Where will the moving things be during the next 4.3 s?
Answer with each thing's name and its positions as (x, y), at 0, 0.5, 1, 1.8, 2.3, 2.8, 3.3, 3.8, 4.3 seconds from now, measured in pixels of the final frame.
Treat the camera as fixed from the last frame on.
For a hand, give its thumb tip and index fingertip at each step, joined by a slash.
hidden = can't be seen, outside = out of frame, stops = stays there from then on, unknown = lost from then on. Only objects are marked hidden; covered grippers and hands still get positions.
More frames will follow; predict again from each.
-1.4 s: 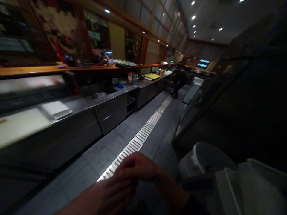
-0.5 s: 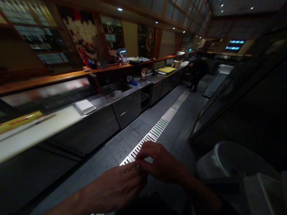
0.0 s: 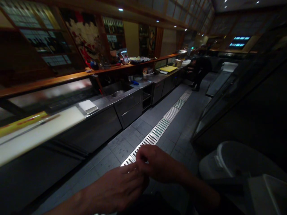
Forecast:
left hand: (141, 190)/(147, 184) (140, 188)/(146, 182) (140, 193)/(147, 187) (140, 191)/(148, 184) (144, 198)/(149, 190) (142, 198)/(148, 191) (143, 196)/(150, 187) (140, 198)/(141, 193) (140, 199)/(141, 195)
right hand: (140, 163)/(140, 163) (141, 159)/(140, 159) (140, 161)/(141, 164) (136, 163)/(133, 162) (137, 166)/(139, 170) (137, 172)/(136, 173) (139, 155)/(144, 161) (138, 169)/(138, 170) (138, 175)/(137, 174)

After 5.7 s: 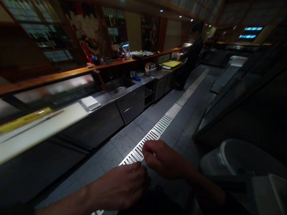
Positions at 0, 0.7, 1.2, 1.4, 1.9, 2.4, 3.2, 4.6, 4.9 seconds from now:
left hand: (144, 189)/(147, 183) (143, 190)/(148, 188) (146, 197)/(152, 191) unknown
right hand: (145, 155)/(148, 160) (142, 168)/(141, 169) (142, 171)/(142, 170) (143, 175)/(142, 175) (144, 154)/(151, 159) (140, 171)/(139, 169) (144, 161)/(151, 166) (145, 174)/(144, 173) (146, 160)/(150, 165)

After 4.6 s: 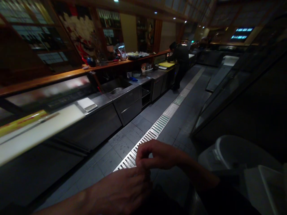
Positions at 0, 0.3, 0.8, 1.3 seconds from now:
right hand: (139, 168)/(139, 167) (141, 155)/(145, 160) (142, 165)/(140, 166) (142, 147)/(149, 152)

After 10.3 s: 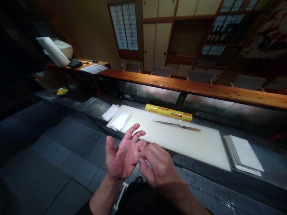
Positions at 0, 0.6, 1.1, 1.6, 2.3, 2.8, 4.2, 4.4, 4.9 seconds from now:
left hand: (108, 135)/(139, 124) (108, 133)/(136, 124) (106, 137)/(137, 124) (107, 138)/(137, 125) (107, 138)/(136, 125) (108, 136)/(134, 126) (107, 139)/(135, 127) (108, 139)/(135, 128) (108, 136)/(131, 127)
right hand: (141, 160)/(139, 162) (146, 159)/(143, 161) (147, 156)/(146, 161) (143, 160)/(141, 163) (142, 160)/(140, 163) (144, 159)/(143, 161) (143, 159)/(143, 164) (143, 156)/(142, 163) (142, 158)/(143, 168)

